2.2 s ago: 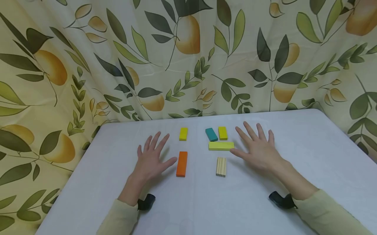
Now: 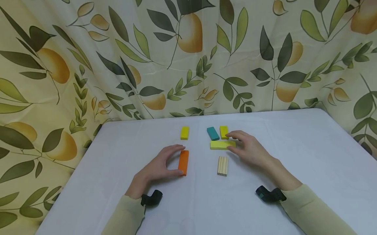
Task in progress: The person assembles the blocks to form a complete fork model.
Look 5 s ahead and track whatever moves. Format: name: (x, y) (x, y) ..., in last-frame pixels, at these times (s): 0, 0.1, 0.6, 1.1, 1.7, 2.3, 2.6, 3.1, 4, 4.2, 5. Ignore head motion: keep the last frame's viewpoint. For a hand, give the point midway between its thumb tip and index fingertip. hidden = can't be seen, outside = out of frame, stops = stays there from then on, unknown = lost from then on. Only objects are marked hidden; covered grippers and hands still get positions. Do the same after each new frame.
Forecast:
long orange block: (183, 163) (183, 163) (183, 163) (183, 163) (183, 163) (185, 162) (188, 161) (192, 161) (198, 162) (200, 162) (202, 162)
long lime-yellow block: (223, 145) (223, 145) (223, 145) (223, 145) (221, 144) (219, 143) (216, 142) (212, 142) (204, 143) stops
left hand: (191, 160) (191, 160) (191, 163) (192, 164) (192, 164) (194, 163) (197, 163) (201, 163) (207, 163) stops
right hand: (233, 142) (234, 143) (235, 145) (235, 146) (235, 145) (232, 144) (229, 143) (225, 143) (217, 144) stops

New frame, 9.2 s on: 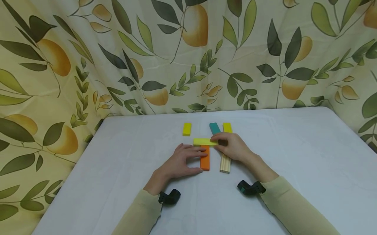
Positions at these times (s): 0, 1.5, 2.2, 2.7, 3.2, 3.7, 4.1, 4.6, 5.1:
left hand: (212, 162) (207, 150) (212, 150) (214, 152) (214, 154) stops
right hand: (219, 144) (220, 137) (224, 149) (226, 158) (228, 163) (229, 166) (229, 165) (228, 164) (226, 165)

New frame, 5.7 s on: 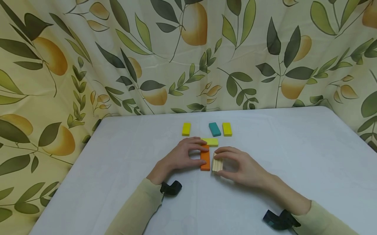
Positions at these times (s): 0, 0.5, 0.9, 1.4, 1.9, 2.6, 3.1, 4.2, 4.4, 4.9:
natural wood block: (217, 164) (214, 167) (210, 171) (207, 176) (206, 182) (206, 184) (205, 183) (206, 180) stops
right hand: (222, 167) (217, 170) (214, 173) (212, 179) (211, 185) (211, 188) (212, 187) (212, 184) unknown

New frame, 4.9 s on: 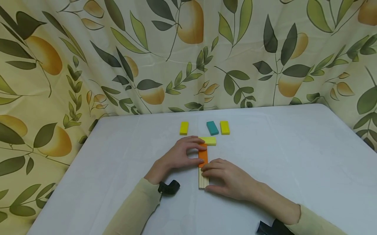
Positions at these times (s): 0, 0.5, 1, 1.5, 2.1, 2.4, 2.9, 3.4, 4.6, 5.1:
right hand: (210, 183) (210, 182) (210, 182) (210, 173) (215, 164) (216, 156) (219, 146) (223, 137) (229, 127) (231, 128)

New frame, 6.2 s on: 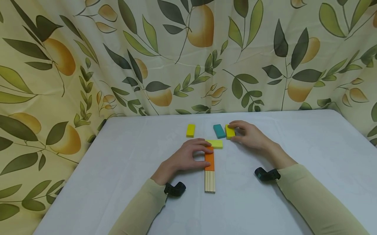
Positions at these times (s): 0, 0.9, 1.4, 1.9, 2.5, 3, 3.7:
short yellow block: (230, 132) (226, 132) (224, 133) stops
right hand: (236, 132) (232, 133) (230, 134) stops

